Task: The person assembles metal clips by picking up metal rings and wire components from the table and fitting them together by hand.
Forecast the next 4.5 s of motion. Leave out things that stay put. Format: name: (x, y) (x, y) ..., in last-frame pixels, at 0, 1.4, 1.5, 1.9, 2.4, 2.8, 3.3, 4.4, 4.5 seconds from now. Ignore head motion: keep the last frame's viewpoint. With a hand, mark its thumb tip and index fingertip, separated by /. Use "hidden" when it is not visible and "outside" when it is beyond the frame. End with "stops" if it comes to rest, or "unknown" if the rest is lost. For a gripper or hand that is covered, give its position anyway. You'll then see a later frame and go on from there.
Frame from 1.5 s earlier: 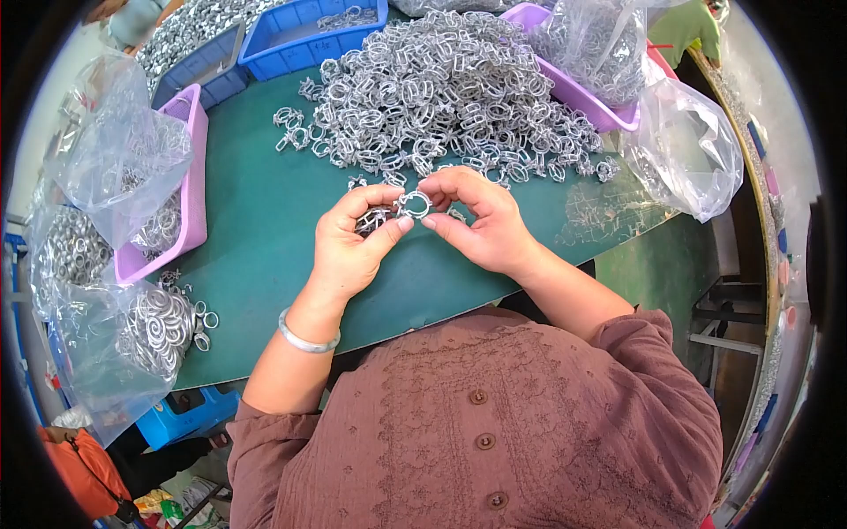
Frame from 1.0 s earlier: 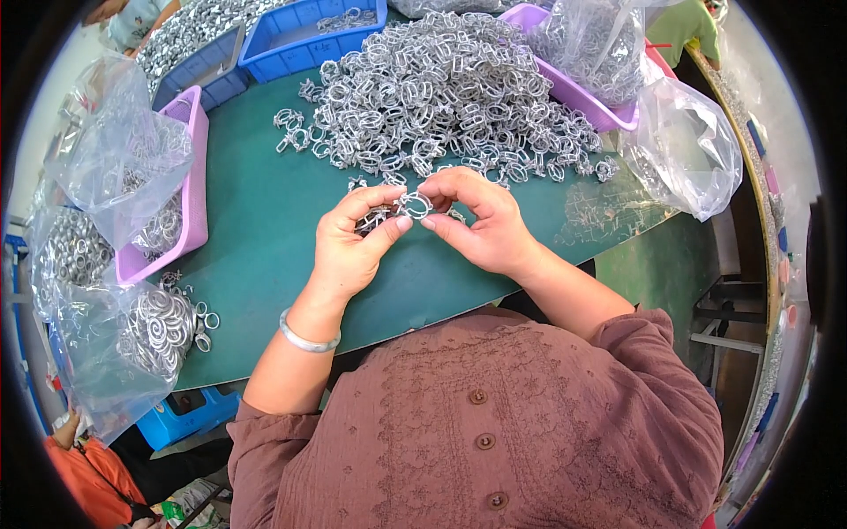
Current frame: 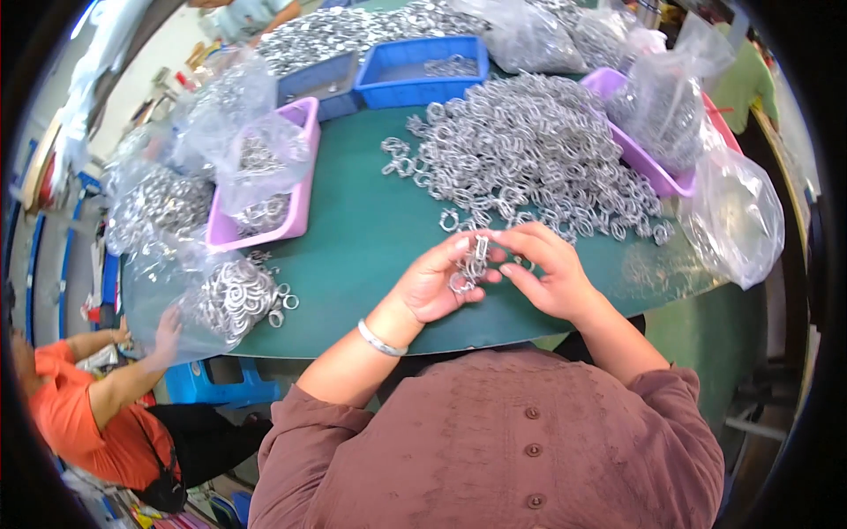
left hand: (464, 238)/(488, 235) (452, 252)/(453, 236) (474, 269)/(474, 250) (501, 268)/(513, 259) (507, 275)/(516, 256) (510, 275)/(516, 259) (512, 283)/(517, 258) (504, 277)/(517, 259) (503, 277)/(518, 259)
right hand: (508, 269)/(499, 237) (520, 277)/(525, 256) (521, 276)/(525, 255) (527, 289)/(526, 264) (537, 283)/(532, 271) (541, 280)/(537, 267) (543, 282)/(542, 263) stops

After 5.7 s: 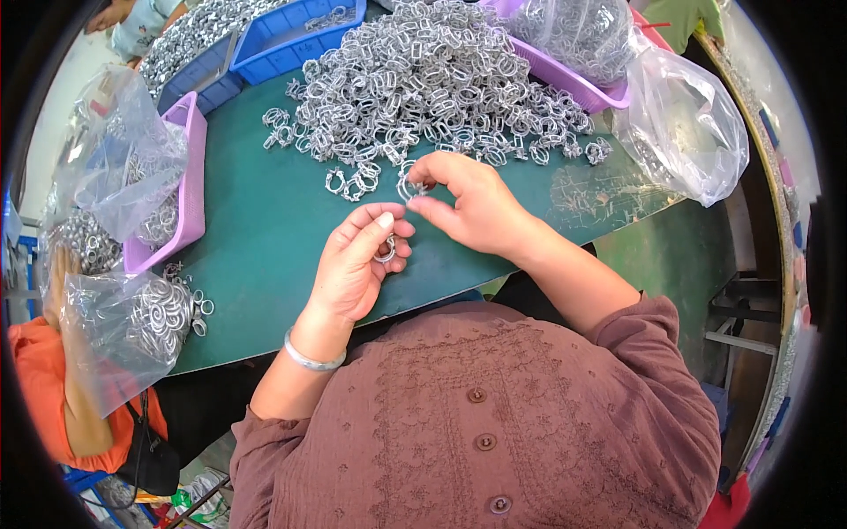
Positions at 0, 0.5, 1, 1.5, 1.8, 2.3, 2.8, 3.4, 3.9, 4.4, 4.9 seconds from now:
silver ring clip: (384, 249) (391, 252) (393, 260) (397, 266) (396, 263) (393, 260) (392, 255) (384, 238) (394, 253) (378, 262) (384, 258)
silver ring clip: (412, 185) (407, 215) (410, 222) (410, 231) (412, 233) (406, 230) (413, 227) (412, 227) (408, 232) (379, 254) (375, 249)
silver ring clip: (426, 162) (426, 162) (426, 162) (426, 162) (426, 162) (426, 162) (426, 162) (426, 162) (426, 162) (411, 171) (401, 211)
left hand: (384, 213)/(398, 212) (383, 210)/(406, 220) (385, 215)/(410, 232) (391, 222)/(414, 237) (382, 216)/(419, 233) (375, 218)/(414, 227) (392, 227)/(410, 213) (393, 237)/(402, 208) (381, 226)/(406, 211) (364, 224)/(385, 224) (391, 216)/(398, 221)
right hand: (419, 202)/(417, 178) (425, 235)/(415, 192) (425, 238)/(410, 203) (419, 238)/(414, 213) (420, 239)/(416, 213) (428, 235)/(417, 216) (432, 232)/(423, 218) (433, 236)/(421, 207) (430, 235)/(421, 205) (428, 178)/(424, 172) (425, 225)/(417, 215)

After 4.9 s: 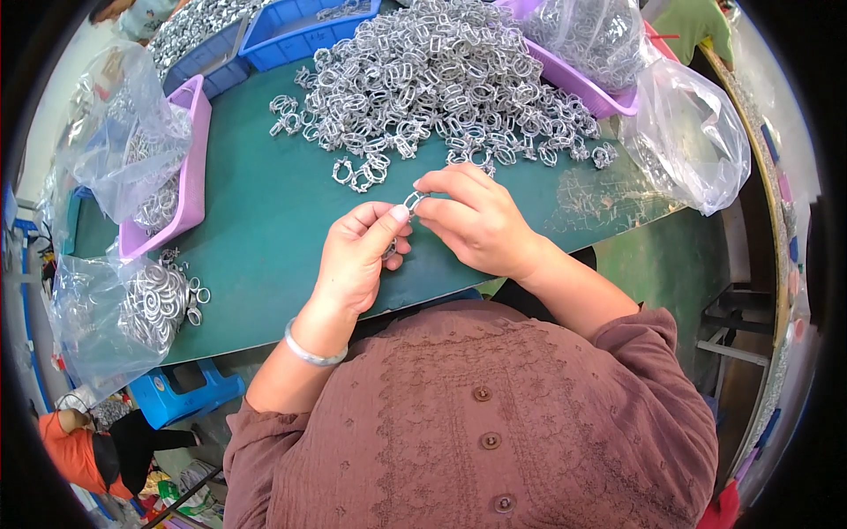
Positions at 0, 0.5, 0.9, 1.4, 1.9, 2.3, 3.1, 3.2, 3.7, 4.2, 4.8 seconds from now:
silver ring clip: (389, 250) (375, 239) (375, 242) (379, 245) (379, 244) (376, 237) (392, 257) (392, 256) (389, 242) (385, 249) (389, 254)
silver ring clip: (381, 240) (377, 234) (378, 237) (382, 242) (382, 242) (378, 235) (394, 252) (394, 252) (391, 240) (388, 245) (390, 248)
silver ring clip: (413, 202) (423, 212) (424, 216) (426, 218) (426, 219) (426, 218) (429, 225) (429, 225) (440, 235) (439, 230) (437, 226)
left hand: (398, 208)/(405, 214) (410, 231)/(405, 205) (413, 236)/(408, 208) (414, 245)/(408, 229) (409, 239)/(412, 234) (410, 225)/(411, 223) (405, 219)/(409, 220) (405, 218)/(409, 222) (420, 233)/(423, 228) (415, 237)/(416, 236) (432, 249)/(416, 240)
right hand: (432, 219)/(426, 208) (442, 224)/(430, 191) (441, 229)/(428, 196) (442, 228)/(429, 199) (442, 228)/(431, 198) (440, 224)/(438, 207) (438, 237)/(447, 217) (438, 239)/(446, 219) (442, 231)/(448, 216) (442, 227)/(448, 214) (450, 226)/(454, 221)

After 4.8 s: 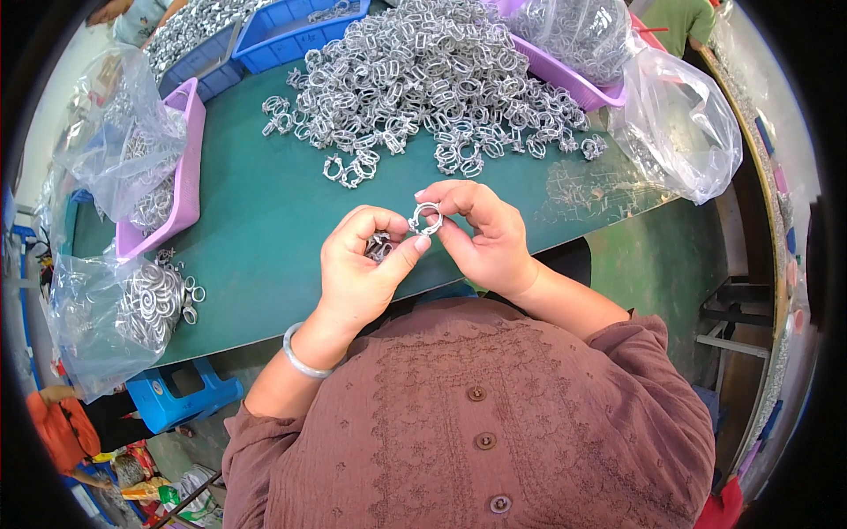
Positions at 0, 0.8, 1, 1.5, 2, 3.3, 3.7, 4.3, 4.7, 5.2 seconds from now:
silver ring clip: (379, 247) (371, 239) (369, 235) (271, 207) hidden hidden hidden hidden hidden hidden
silver ring clip: (380, 242) (374, 235) (372, 231) (272, 199) hidden hidden hidden hidden hidden hidden
silver ring clip: (425, 218) (419, 213) (413, 210) (275, 171) hidden hidden hidden hidden hidden hidden
silver ring clip: hidden hidden hidden hidden hidden (406, 193) (407, 199) (415, 209) stops
left hand: (422, 242)/(405, 234) (411, 236)/(400, 220) (402, 228)/(398, 211) (257, 151)/(269, 134) (98, 92)/(95, 84) (368, 193)/(389, 184) (391, 204)/(394, 186) (402, 227)/(400, 193) (406, 232)/(402, 195) (408, 230)/(400, 187)
right hand: (438, 219)/(442, 213) (435, 223)/(436, 182) (429, 222)/(430, 186) (437, 231)/(429, 208) (436, 186)/(435, 167) (424, 189)/(414, 177) (424, 210)/(419, 190) (427, 224)/(423, 192) stops

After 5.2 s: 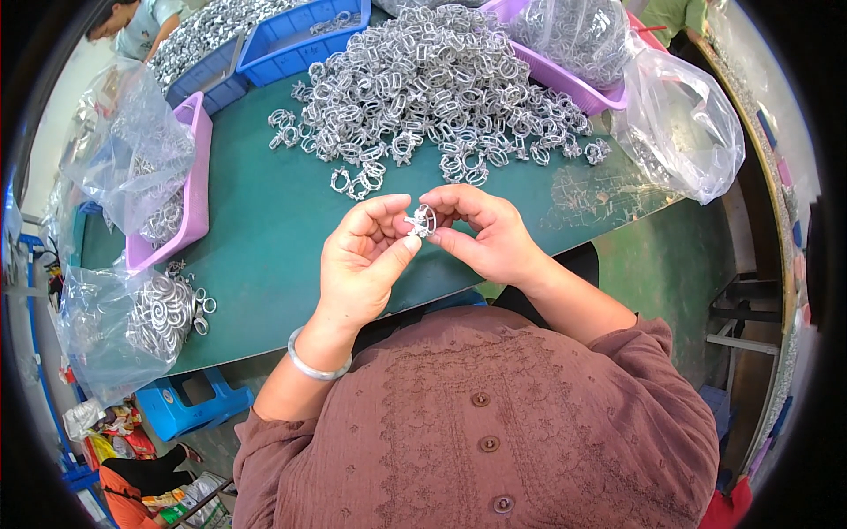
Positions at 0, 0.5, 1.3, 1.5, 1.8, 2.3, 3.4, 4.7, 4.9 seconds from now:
silver ring clip: (422, 221) (423, 223) (421, 221) (419, 222) (414, 222) (381, 234) (401, 260) (399, 261) (393, 262)
silver ring clip: hidden hidden hidden hidden (452, 169) (453, 171) (426, 220) (459, 210) (693, 124)
left hand: (415, 241)/(406, 199) (414, 243)/(405, 200) (407, 233)/(409, 202) (407, 231)/(411, 204) (402, 228)/(414, 208) (368, 225)/(397, 212) (407, 222)/(415, 225) (400, 220)/(418, 227) (390, 222)/(407, 230)
right hand: (436, 236)/(422, 202) (434, 234)/(427, 203) (436, 236)/(433, 205) (435, 235)/(432, 206) (436, 233)/(432, 205) (465, 192)/(460, 177) (440, 232)/(432, 203) (474, 225)/(481, 200) (668, 129)/(694, 122)

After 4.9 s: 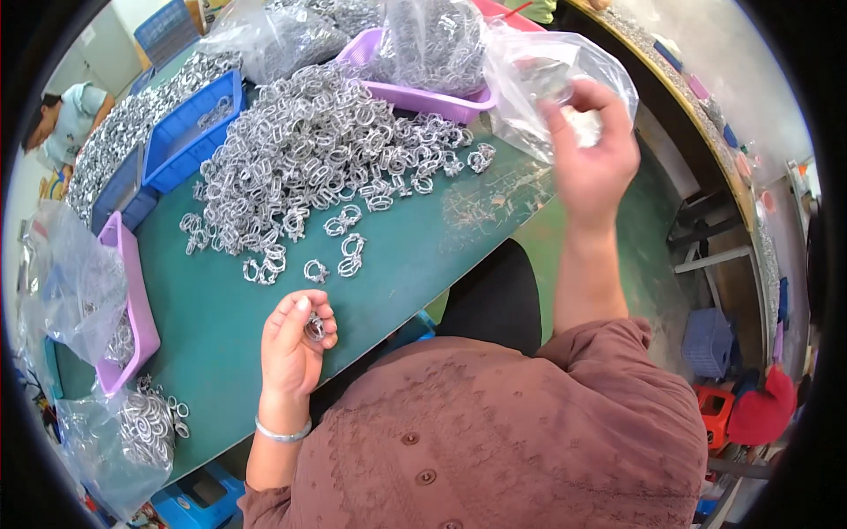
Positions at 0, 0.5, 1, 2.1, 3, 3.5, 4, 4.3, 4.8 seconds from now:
silver ring clip: (314, 327) (308, 324) (313, 326) (320, 320) (327, 324) (324, 323) (314, 307) (316, 307) (326, 322)
silver ring clip: (352, 245) (352, 245) (357, 234) (343, 279) (329, 283) stops
left hand: (299, 292)/(317, 294) (297, 296)/(311, 294) (306, 298)/(317, 294) (324, 278)/(337, 284) (320, 291)/(335, 282) (313, 291)/(320, 282) (327, 299)/(321, 271) stops
right hand: (534, 109)/(559, 89) (414, 201)/(407, 181) (377, 233)/(366, 218) (363, 269)/(330, 242) (347, 281)/(336, 270) (350, 284)/(344, 272) (355, 288)/(346, 280) (355, 289)/(342, 269) (355, 288)/(340, 260)

